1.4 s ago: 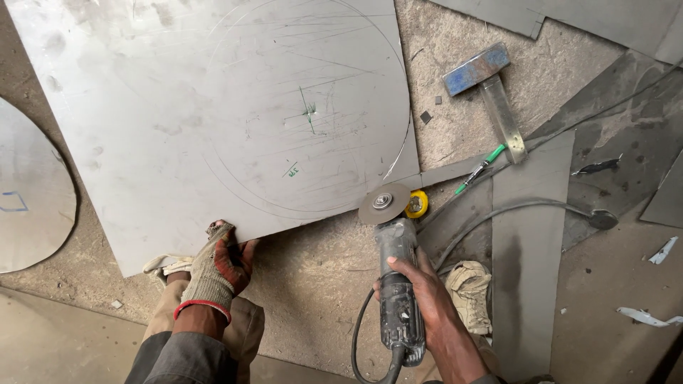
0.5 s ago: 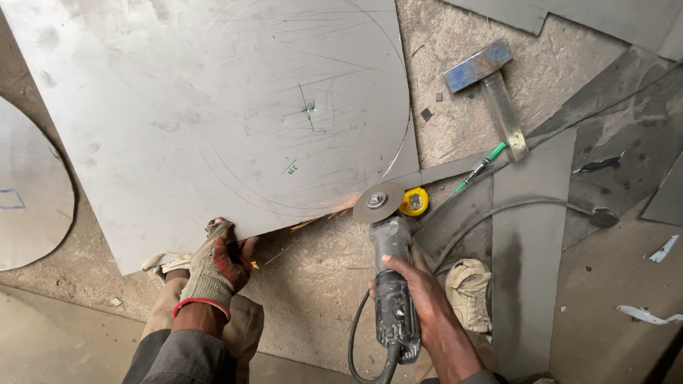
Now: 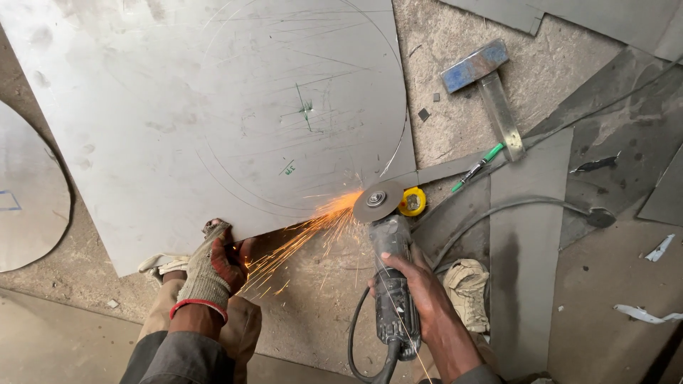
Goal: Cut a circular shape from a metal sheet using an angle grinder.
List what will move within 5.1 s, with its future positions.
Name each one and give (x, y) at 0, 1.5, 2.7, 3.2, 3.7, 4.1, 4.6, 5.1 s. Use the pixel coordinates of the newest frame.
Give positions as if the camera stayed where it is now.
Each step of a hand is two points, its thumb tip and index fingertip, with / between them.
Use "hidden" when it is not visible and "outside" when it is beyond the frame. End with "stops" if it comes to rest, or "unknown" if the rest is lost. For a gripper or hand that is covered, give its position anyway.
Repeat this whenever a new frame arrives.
angle grinder: (393, 268) (410, 242) (430, 209) (424, 243) (401, 249) (408, 238) (421, 218) (449, 211)
rectangular metal sheet with marked circle: (213, 105) (214, 102) (213, 112) (217, 113) (215, 107) (221, 111) (221, 119) (224, 114)
left hand: (250, 243)/(237, 246) (245, 245)/(235, 237) (244, 249)/(225, 223) (247, 242)/(230, 229) (248, 240)/(236, 236) (248, 250)/(228, 228) (243, 256)/(226, 227) (248, 245)/(222, 224)
right hand: (385, 256)/(394, 237) (399, 230)/(413, 224) (416, 199)/(448, 179) (418, 233)/(422, 225) (393, 241)/(403, 231) (397, 230)/(419, 224) (409, 202)/(451, 190) (426, 199)/(469, 173)

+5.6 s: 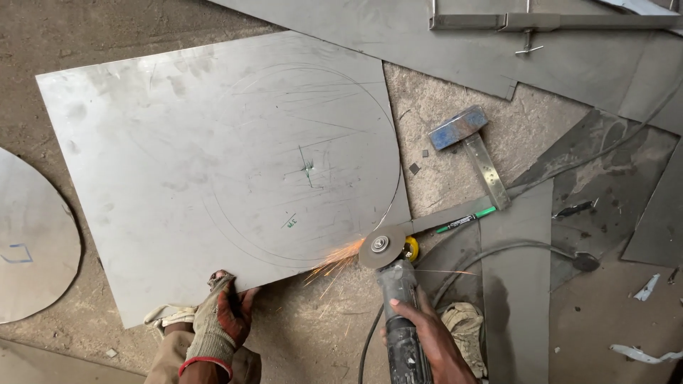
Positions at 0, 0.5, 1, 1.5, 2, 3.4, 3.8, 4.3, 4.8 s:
angle grinder: (399, 302) (403, 291) (410, 279) (410, 279) (441, 278) (498, 67) outside (578, 77) (551, 77)
rectangular metal sheet with marked circle: (232, 166) (228, 167) (227, 168) (232, 176) (235, 176) (243, 183) stops
left hand: (252, 291)/(242, 280) (242, 303)/(228, 275) (246, 300)/(228, 273) (245, 302)/(230, 275) (250, 295)/(222, 279) (240, 245)/(271, 230) (382, 170)/(399, 169) (390, 194)/(395, 185) (404, 180)/(403, 184)
right hand: (391, 293)/(412, 278) (382, 279)/(390, 272) (398, 273)/(407, 261) (394, 274)/(431, 258) (419, 270)/(445, 241) unknown

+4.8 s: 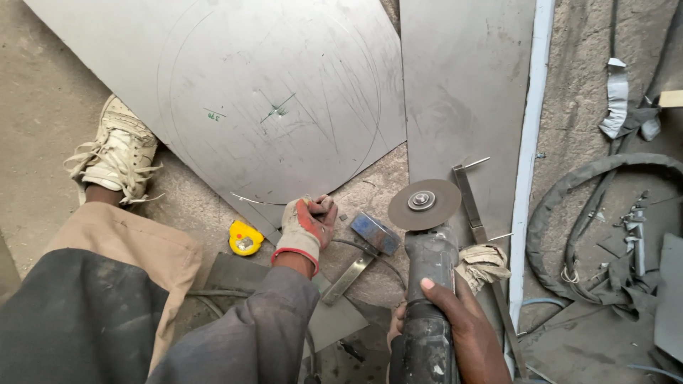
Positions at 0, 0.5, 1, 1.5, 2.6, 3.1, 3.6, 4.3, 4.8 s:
angle grinder: (429, 286) (426, 280) (372, 264) (377, 243) (336, 243) (336, 243) hidden hidden hidden
rectangular metal sheet with marked circle: (235, 69) (235, 69) (235, 69) (235, 69) (211, 23) (203, 17) (196, 5) stops
left hand: (315, 210)/(311, 211) (315, 211)/(319, 201) (319, 221)/(326, 203) (237, 250)/(245, 246) (278, 183)/(294, 172) (276, 168)/(297, 167) (274, 178)/(290, 168) (277, 175)/(294, 167) (281, 177)/(298, 169)
right hand: (411, 273)/(420, 247) (407, 275)/(417, 250) (379, 245)/(397, 229) (373, 236)/(404, 221) (326, 229)/(375, 217) (322, 228)/(374, 213) unknown

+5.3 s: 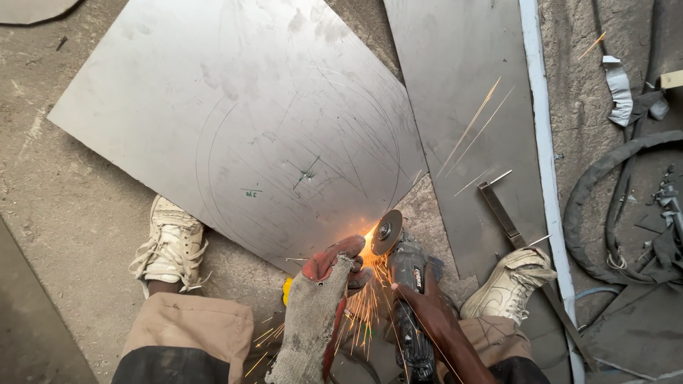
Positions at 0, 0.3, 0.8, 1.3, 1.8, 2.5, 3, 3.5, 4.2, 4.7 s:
angle grinder: hidden hidden hidden (407, 288) (410, 279) (414, 272) (418, 266) (422, 262) (425, 252) (428, 246)
rectangular metal sheet with marked circle: (242, 123) (239, 120) (239, 123) (240, 124) (237, 121) (234, 119) (234, 118) stops
left hand: (349, 257)/(359, 242) (346, 254)/(354, 243) (350, 253)/(359, 236) (344, 248)/(355, 233) (343, 248)/(348, 238) (339, 246)/(350, 229) stops

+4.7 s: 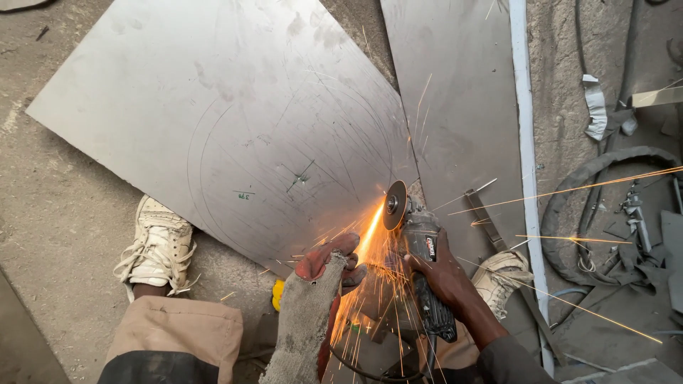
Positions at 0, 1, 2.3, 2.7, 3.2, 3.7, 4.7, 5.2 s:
angle grinder: (424, 255) (416, 273) (420, 244) (423, 230) (425, 226) (428, 217) (424, 199) (423, 189)
rectangular metal sheet with marked circle: (231, 124) (236, 124) (216, 125) (213, 122) (206, 124) (203, 125) (199, 129) (193, 129)
left hand: (343, 255)/(355, 239) (343, 259)/(353, 242) (332, 255)/(337, 254) (319, 254)/(339, 235) (328, 252)/(337, 234) (315, 253)/(336, 235) (325, 251)/(336, 232) (322, 247)/(331, 229)
right hand: (411, 256)/(431, 232) (405, 269)/(436, 249) (404, 249)/(423, 229) (406, 238)/(443, 205) (409, 234)/(443, 196) (413, 226)/(445, 185) (411, 210)/(442, 165) (410, 203)/(438, 153)

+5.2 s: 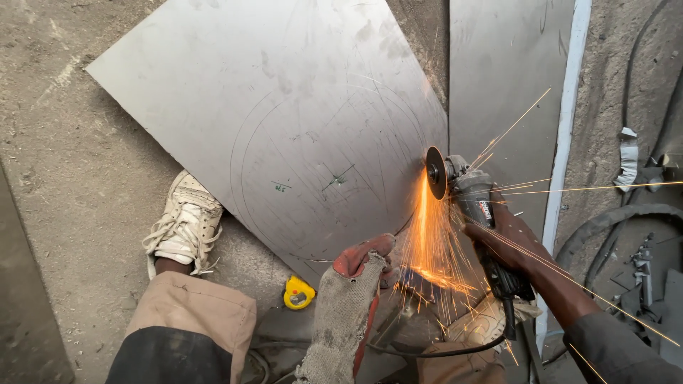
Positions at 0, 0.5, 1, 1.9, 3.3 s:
angle grinder: (478, 214) (478, 207) (476, 195) (478, 201) (470, 216)
rectangular metal sheet with marked circle: (274, 119) (271, 121) (265, 122) (256, 122) (257, 124)
left hand: (381, 255)/(387, 238) (380, 253)/(385, 240) (376, 251)/(380, 236) (372, 243)/(380, 227) (371, 244)/(379, 231)
right hand: (466, 226)/(496, 182) (464, 216)/(489, 169) (464, 209)/(492, 159) (464, 210)/(481, 171) (458, 226)/(479, 185)

